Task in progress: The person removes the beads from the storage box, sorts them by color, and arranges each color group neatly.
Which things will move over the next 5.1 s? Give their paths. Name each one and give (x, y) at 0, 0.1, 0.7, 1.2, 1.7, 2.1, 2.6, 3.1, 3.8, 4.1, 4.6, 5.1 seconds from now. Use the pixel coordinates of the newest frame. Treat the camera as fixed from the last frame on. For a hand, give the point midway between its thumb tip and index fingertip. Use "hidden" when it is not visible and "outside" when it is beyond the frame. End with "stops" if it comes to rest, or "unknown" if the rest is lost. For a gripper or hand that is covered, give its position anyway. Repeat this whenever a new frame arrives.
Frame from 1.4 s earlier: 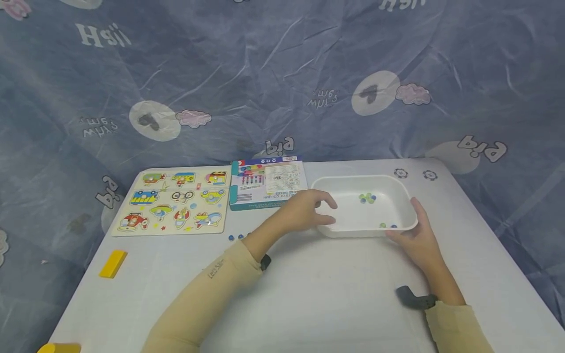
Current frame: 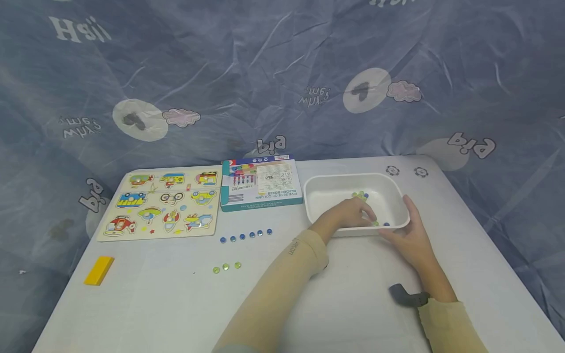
green glass bead: (375, 224) (375, 224) hidden hidden (378, 211) (349, 196) (266, 224) (251, 256) stops
left hand: (381, 223) (382, 224) (382, 228) (381, 233) (386, 212) (355, 200) (273, 226) (258, 256) (257, 263) (257, 262) (283, 242) (358, 218)

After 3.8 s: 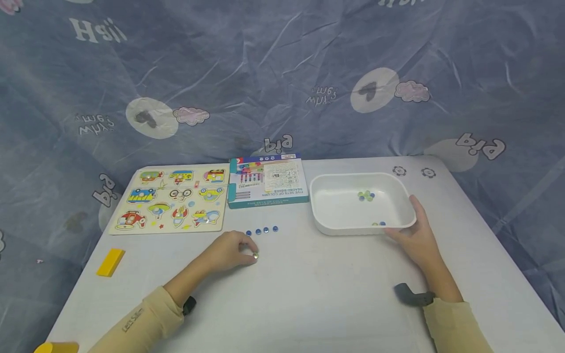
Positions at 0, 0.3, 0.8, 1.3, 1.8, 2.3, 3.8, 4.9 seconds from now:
green glass bead: (375, 225) (375, 225) (375, 225) (375, 225) hidden hidden (375, 223) (378, 207)
left hand: (263, 259) (263, 258) (289, 239) (363, 217) (388, 215) (391, 224) (386, 226) (388, 210)

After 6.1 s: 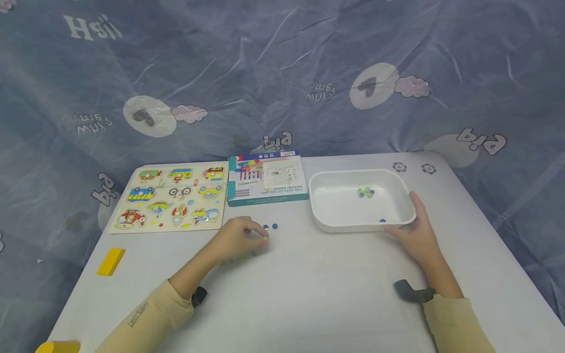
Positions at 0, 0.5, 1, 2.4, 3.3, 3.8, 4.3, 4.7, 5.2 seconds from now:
green glass bead: (267, 238) (268, 249) (266, 251) hidden (266, 253) stops
green glass bead: hidden hidden hidden hidden hidden hidden hidden (389, 219) (388, 205)
left hand: (274, 241) (277, 251) (276, 254) (360, 207) (384, 222) (388, 225) (387, 226) (388, 223) (396, 206)

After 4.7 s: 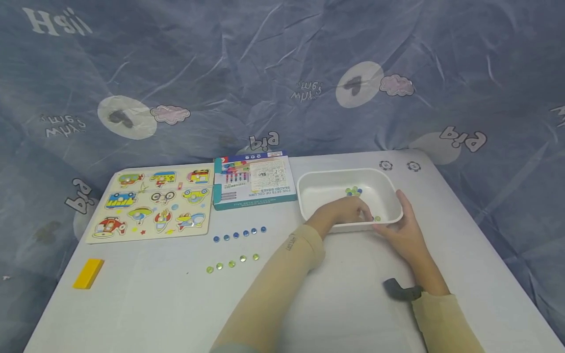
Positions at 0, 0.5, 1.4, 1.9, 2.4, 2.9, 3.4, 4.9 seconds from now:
green glass bead: (377, 218) (376, 205) (306, 198) (266, 238) (267, 250) (268, 250) (270, 251) hidden
left hand: (376, 222) (384, 205) (313, 201) (274, 240) (275, 252) (276, 253) (279, 251) (356, 203)

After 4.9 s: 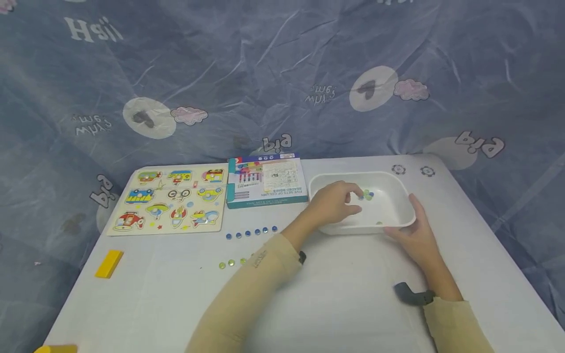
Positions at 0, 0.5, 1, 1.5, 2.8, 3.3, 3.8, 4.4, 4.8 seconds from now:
blue glass bead: (379, 224) (379, 224) hidden hidden (331, 194) (287, 212) (287, 223) stops
left hand: (368, 205) (385, 219) (382, 223) (385, 228) (341, 198) (297, 216) (296, 228) stops

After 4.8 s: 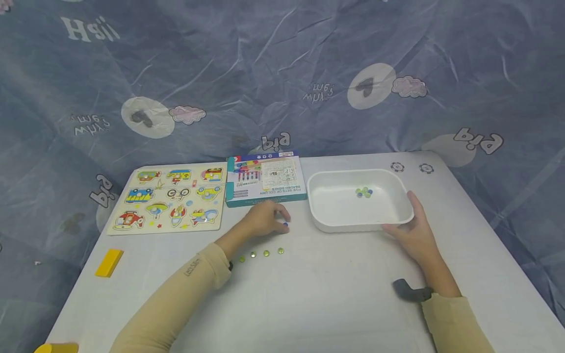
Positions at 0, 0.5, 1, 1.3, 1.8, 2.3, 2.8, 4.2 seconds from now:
left hand: (296, 226) (319, 204) (333, 209) (331, 215) (331, 220) (338, 225) (341, 226) (322, 198)

